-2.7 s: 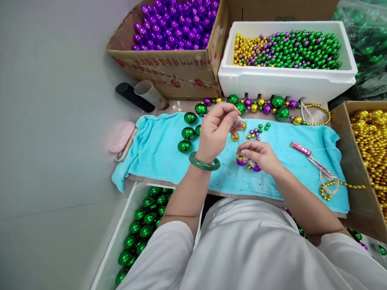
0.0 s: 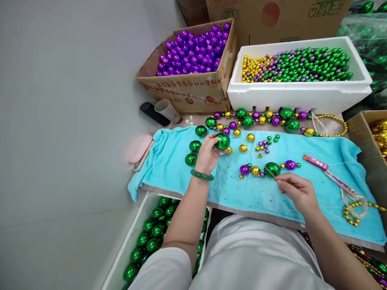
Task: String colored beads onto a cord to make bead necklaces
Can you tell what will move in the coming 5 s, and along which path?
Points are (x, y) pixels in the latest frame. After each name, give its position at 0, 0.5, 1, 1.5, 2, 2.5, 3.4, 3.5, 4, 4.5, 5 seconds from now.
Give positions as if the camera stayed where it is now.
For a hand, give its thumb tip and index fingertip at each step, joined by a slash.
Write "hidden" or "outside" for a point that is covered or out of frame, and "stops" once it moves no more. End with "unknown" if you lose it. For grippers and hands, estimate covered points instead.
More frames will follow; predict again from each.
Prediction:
long beading needle: (271, 173) (248, 166) (250, 166) (256, 167) (255, 166) (256, 169) (288, 152) (294, 142) (293, 150) (272, 156) (273, 155)
large green bead: (222, 142) (224, 144) (223, 143) (236, 146) (237, 148) (238, 158) (292, 161) (300, 158) (298, 158) (282, 163) (283, 164)
small lilac bead: hidden hidden hidden hidden hidden hidden hidden hidden (261, 137) (253, 136) (252, 136)
left hand: (218, 138)/(218, 135) (219, 141)/(220, 141) (228, 145)/(217, 139) (244, 150)/(229, 143) (244, 153)/(224, 144) (252, 165)/(232, 146) (257, 145)/(261, 143) (257, 143)/(261, 143) (264, 138)/(266, 135) (251, 136)/(255, 131) (250, 136)/(254, 132)
right hand: (278, 182)/(275, 182) (271, 186)/(268, 188) (269, 185)/(266, 185) (268, 180)/(265, 181) (268, 180)/(264, 180) (267, 179)/(264, 178) (296, 173)/(296, 175) (304, 172)/(303, 173) (304, 173)/(302, 173) (294, 176)/(292, 177) (296, 176)/(294, 177)

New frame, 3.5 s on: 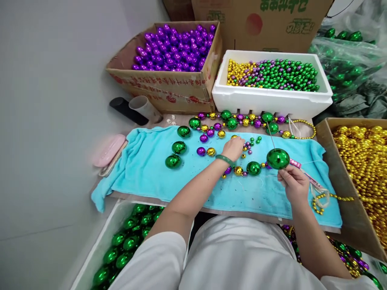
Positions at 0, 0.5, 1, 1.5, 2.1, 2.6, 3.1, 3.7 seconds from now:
long beading needle: (273, 145) (272, 152) (254, 158) (255, 157) (254, 159) (252, 154) (252, 157) (251, 158)
large green bead: (278, 159) (276, 159) (263, 164) (264, 165) (262, 167) (259, 162) (261, 165) (261, 165)
small lilac bead: hidden (245, 139) (236, 139) (235, 139) (234, 142) (252, 153) (252, 156) (251, 157)
medium gold bead: (228, 150) (228, 150) (228, 150) (228, 150) (228, 150) (228, 150) (228, 144) (223, 140)
left hand: (241, 146)/(244, 146) (247, 140)/(249, 138) (234, 139)/(239, 134) (233, 139)/(238, 135) (234, 140)/(238, 138) (234, 145)/(234, 143) (229, 144)/(230, 139) (226, 149)/(221, 137)
right hand: (281, 172)/(281, 172) (281, 172)/(280, 173) (273, 176)/(271, 176) (275, 175)/(273, 176) (274, 177)/(272, 178) (265, 171)/(265, 173) (270, 174)/(269, 174) (270, 174)/(270, 175)

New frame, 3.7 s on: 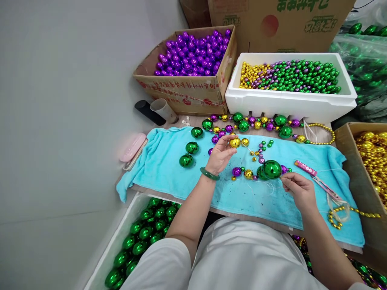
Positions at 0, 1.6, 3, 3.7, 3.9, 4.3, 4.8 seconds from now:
long beading needle: (262, 161) hidden hidden (298, 180) (295, 173) (265, 175) (260, 173)
large green bead: (272, 169) hidden (278, 191) (295, 189) (296, 184) (273, 183) (269, 181)
small lilac bead: (262, 160) hidden hidden (298, 180) (295, 172) (265, 173) (259, 173)
medium gold bead: hidden hidden hidden (374, 117) (291, 135) (242, 150) (236, 150)
right hand: (282, 179)/(282, 180) (306, 193)/(300, 192) (301, 202)/(297, 203) (315, 204)/(310, 207) (315, 201)/(312, 201) (287, 198)/(284, 198) (280, 195)/(279, 195)

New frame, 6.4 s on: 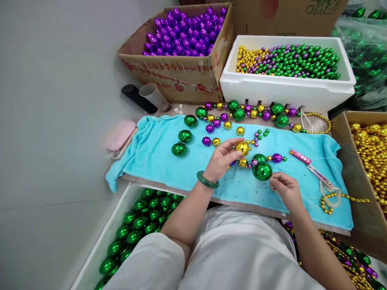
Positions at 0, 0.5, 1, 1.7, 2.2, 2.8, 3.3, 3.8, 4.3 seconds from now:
long beading needle: (255, 162) (256, 164) (256, 165) (248, 158) (240, 157) (254, 140) (258, 144) (263, 146) (254, 155)
large green bead: (262, 170) (263, 171) (262, 172) (253, 177) (248, 175) stops
medium gold bead: (242, 148) (242, 152) (247, 157) (251, 172) (240, 171) (252, 165) (258, 167) (260, 168) (261, 169)
small green bead: hidden hidden hidden hidden hidden hidden hidden (256, 128) (231, 128)
left hand: (242, 153)/(243, 141) (240, 155)/(244, 143) (244, 152)/(249, 151) (243, 145)/(249, 147) (218, 138)/(225, 139) (240, 157)/(241, 154) (261, 134)/(262, 134) (260, 132)/(262, 129) (228, 128)/(233, 127)
right hand: (270, 179)/(270, 181) (270, 180)/(269, 181) (270, 177)/(271, 175) (255, 167)/(250, 164) (252, 168)/(251, 167) (265, 171)/(264, 170) (268, 173)/(267, 173) (275, 173)/(273, 171) (270, 175)/(267, 173)

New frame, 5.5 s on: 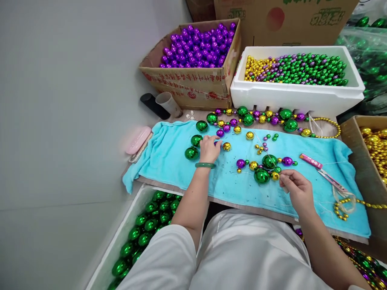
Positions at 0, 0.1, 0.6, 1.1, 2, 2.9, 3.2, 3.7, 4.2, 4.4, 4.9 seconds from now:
long beading needle: (267, 155) (267, 155) (249, 164) (251, 162) (260, 162) (274, 159) (266, 157) (265, 158) (263, 154) (257, 157) (245, 167)
medium gold bead: (275, 176) (274, 180) (270, 184) (266, 188) stops
small green bead: (277, 169) (276, 170) (263, 176) (265, 176) (270, 173) (282, 170) (278, 172) (277, 171) (272, 170) (266, 172) (257, 180)
medium purple bead: (218, 143) (217, 146) (226, 143) (228, 143) (245, 145) (275, 160) (270, 163) (269, 162) (269, 162) (263, 164) (252, 172)
small gold bead: hidden hidden hidden hidden hidden (261, 145) (249, 136) (248, 136) (263, 154) (256, 156) (242, 166)
large green bead: (191, 153) (191, 153) (191, 153) (191, 153) (191, 153) (191, 153) (191, 153) (191, 153) (190, 154) (189, 154) (218, 147)
left hand: (222, 142)/(221, 139) (222, 148)/(220, 143) (223, 138)/(226, 136) (230, 141)/(229, 137) (247, 146)/(244, 130) (261, 149)/(263, 148) (247, 134)/(252, 134) (247, 136)/(249, 131) (207, 147)/(198, 141) (198, 154)/(188, 148) (212, 140)/(224, 144)
right hand: (281, 175)/(279, 175) (280, 176)/(279, 176) (268, 182)/(266, 182) (270, 182)/(267, 182) (274, 177)/(273, 178) (286, 175)/(284, 176) (282, 177)/(280, 178) (282, 177)/(280, 178) (275, 176)/(274, 176) (270, 177)/(270, 178) (264, 184)/(262, 186)

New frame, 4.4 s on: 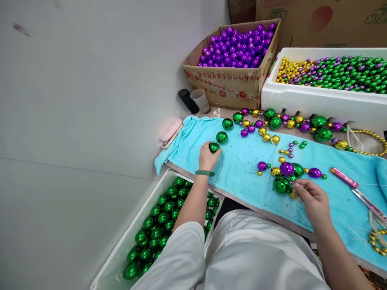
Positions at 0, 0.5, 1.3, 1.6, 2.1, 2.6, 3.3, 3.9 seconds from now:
partly strung bead necklace: (289, 172) (289, 172) (289, 172) (289, 172) (289, 172) (289, 172) (283, 172) (276, 181)
long beading needle: (282, 161) (268, 169) (271, 168) (271, 168) (273, 166) (276, 167) (271, 142) (272, 150)
small green bead: (293, 178) (283, 185) (286, 184) (286, 184) (286, 182) (288, 180) (271, 187) (254, 194)
medium purple bead: (287, 169) (272, 175) (274, 174) (275, 174) (276, 173) (278, 173) (266, 167) (247, 184)
small gold bead: (282, 160) (265, 167) (269, 167) (270, 166) (272, 165) (274, 166) hidden hidden
large green bead: (214, 147) (246, 145) (251, 143) (251, 143) (267, 151) (274, 153) (276, 155) (258, 177)
left hand: (221, 149)/(213, 142) (239, 137)/(251, 143) (243, 137)/(252, 140) (243, 137)/(253, 140) (268, 157)/(260, 143) (279, 165)/(269, 145) (270, 136)/(270, 136) (264, 122)/(267, 117)
right hand: (295, 184)/(294, 185) (287, 190)/(285, 191) (290, 190)/(288, 190) (291, 190)/(288, 191) (288, 187)/(286, 187) (290, 185)/(290, 180) (271, 180)/(271, 170) (270, 164)/(267, 165)

